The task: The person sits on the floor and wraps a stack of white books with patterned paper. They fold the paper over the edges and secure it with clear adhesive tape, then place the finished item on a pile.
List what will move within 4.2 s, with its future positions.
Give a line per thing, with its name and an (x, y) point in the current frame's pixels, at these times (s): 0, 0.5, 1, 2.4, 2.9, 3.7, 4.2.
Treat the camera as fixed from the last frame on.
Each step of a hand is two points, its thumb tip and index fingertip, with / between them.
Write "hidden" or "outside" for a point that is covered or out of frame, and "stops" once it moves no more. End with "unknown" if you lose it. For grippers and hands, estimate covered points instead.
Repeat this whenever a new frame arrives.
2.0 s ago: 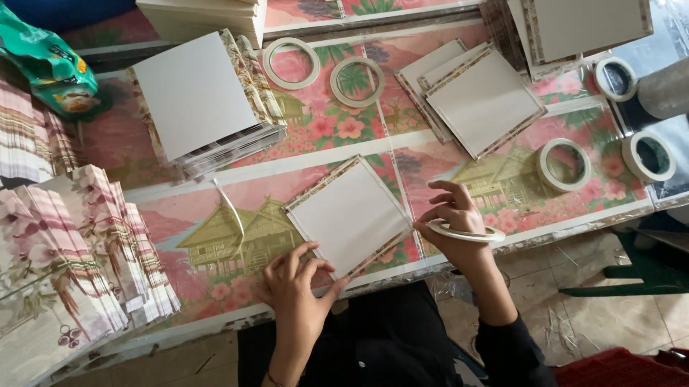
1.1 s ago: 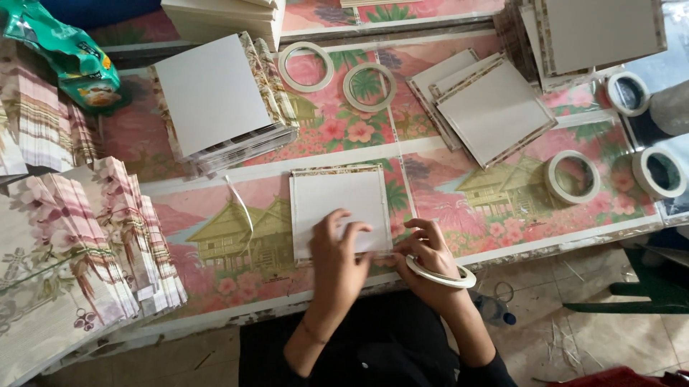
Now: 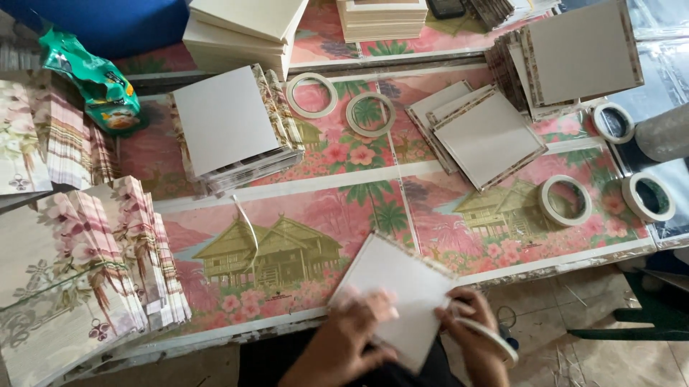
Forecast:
white tape roll: (487, 338) (556, 206) (490, 295) (425, 297) (452, 278) (384, 328) (404, 316)
white card with patterned edges: (392, 301) (495, 137) (479, 135) stops
white card with patterned edges: (226, 120) (223, 116) (313, 205) (343, 242) (346, 241) stops
left hand: (397, 358)/(395, 315) (237, 178)/(221, 136) (298, 251)/(310, 233) (325, 301)/(317, 293) (324, 302)/(316, 291) (337, 292)/(330, 284) (337, 303)/(330, 286)
right hand: (439, 313)/(450, 299) (530, 161)/(550, 157) (452, 256)/(456, 253) (373, 287)/(378, 283) (405, 265)/(410, 264) (343, 303)/(343, 298) (361, 293)/(362, 292)

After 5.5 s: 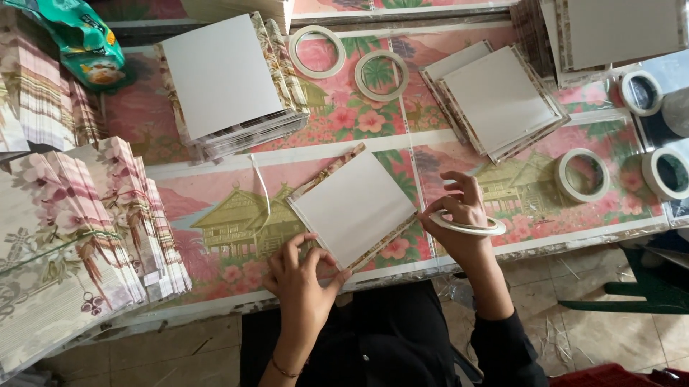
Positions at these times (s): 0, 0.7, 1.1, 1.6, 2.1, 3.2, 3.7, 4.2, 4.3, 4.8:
white tape roll: (467, 225) (389, 301) (406, 312) (401, 291) (471, 246) (384, 295) (411, 292) (405, 279) (409, 274) (468, 224)
left hand: (350, 277)/(331, 272) (334, 257)/(322, 245) (342, 276)/(331, 260) (345, 280)/(334, 260) (347, 278)/(335, 266) (338, 263)/(332, 252) (343, 273)/(329, 248) (358, 267)/(332, 252) (355, 269)/(333, 252) (351, 274)/(334, 261)
right hand: (422, 217)/(429, 217) (348, 280)/(351, 282) (358, 289)/(358, 270) (360, 271)/(364, 267) (413, 242)/(422, 235) (350, 267)/(346, 267) (365, 271)/(367, 266) (365, 259)/(373, 255) (360, 261)/(364, 251) (418, 220)/(425, 217)

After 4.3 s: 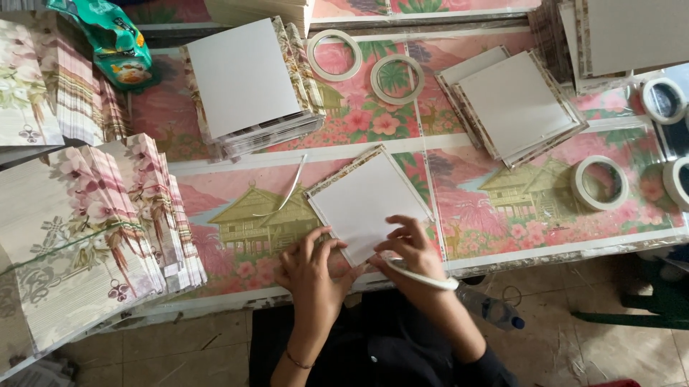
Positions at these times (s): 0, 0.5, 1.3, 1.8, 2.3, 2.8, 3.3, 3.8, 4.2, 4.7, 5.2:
white tape roll: (420, 275) (481, 228) (438, 276) (460, 289) (489, 319) (614, 234) (605, 196) (481, 287) (404, 288) (393, 284) (446, 273)
white card with patterned edges: (369, 205) (369, 207) (354, 202) (355, 202) (397, 256) (522, 147) (518, 109) stops
white card with patterned edges: (243, 77) (243, 77) (243, 77) (243, 77) (243, 77) (243, 77) (248, 85) (358, 213) stops
left hand: (366, 268)/(345, 251) (362, 274)/(346, 260) (376, 247)/(366, 220) (396, 252)/(378, 220) (403, 297)/(412, 259) (299, 182)/(293, 154) (261, 141)/(258, 111) (378, 265)/(371, 243) (326, 269)/(324, 262) (328, 272)/(328, 264) (331, 275)/(326, 269)
right hand: (372, 261)/(376, 251) (430, 222)/(437, 219) (403, 251)/(405, 251) (417, 259)/(419, 257) (443, 286)/(453, 281) (577, 185)/(602, 183) (583, 138)/(604, 152) (432, 248)/(437, 241) (358, 272)/(359, 269) (353, 270)/(351, 270) (396, 261)/(398, 259)

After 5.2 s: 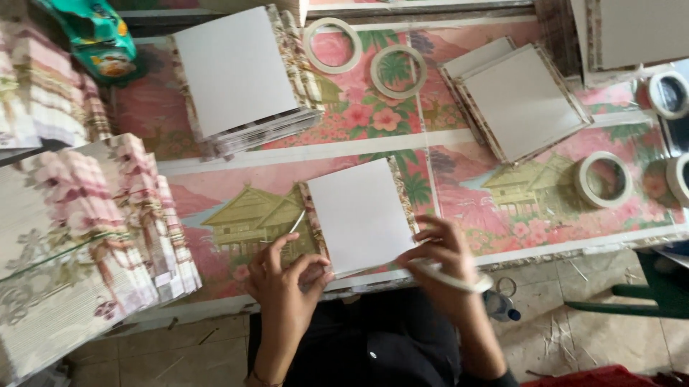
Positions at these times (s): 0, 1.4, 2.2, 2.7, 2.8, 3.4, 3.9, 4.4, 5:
white tape roll: (451, 275) (424, 316) (427, 283) (497, 234) (496, 235) (469, 249) (407, 289) (440, 294) (430, 273)
white card with patterned edges: (358, 216) (375, 211) (377, 208) (378, 209) (377, 208) (380, 204) stops
left hand: (332, 276)/(327, 270) (360, 270)/(355, 256) (364, 275)/(352, 273) (365, 275)/(350, 275) (365, 275)/(350, 276) (349, 258)/(343, 253) (363, 259)/(356, 248) (363, 266)/(349, 247) (372, 269)/(354, 254)
right hand: (400, 262)/(401, 260) (372, 297)/(370, 279) (378, 266)/(380, 263) (441, 223)/(448, 222) (440, 224)/(447, 224) (432, 236)/(439, 234) (376, 268)/(372, 269) (389, 270)/(389, 265) (388, 254)/(389, 253)

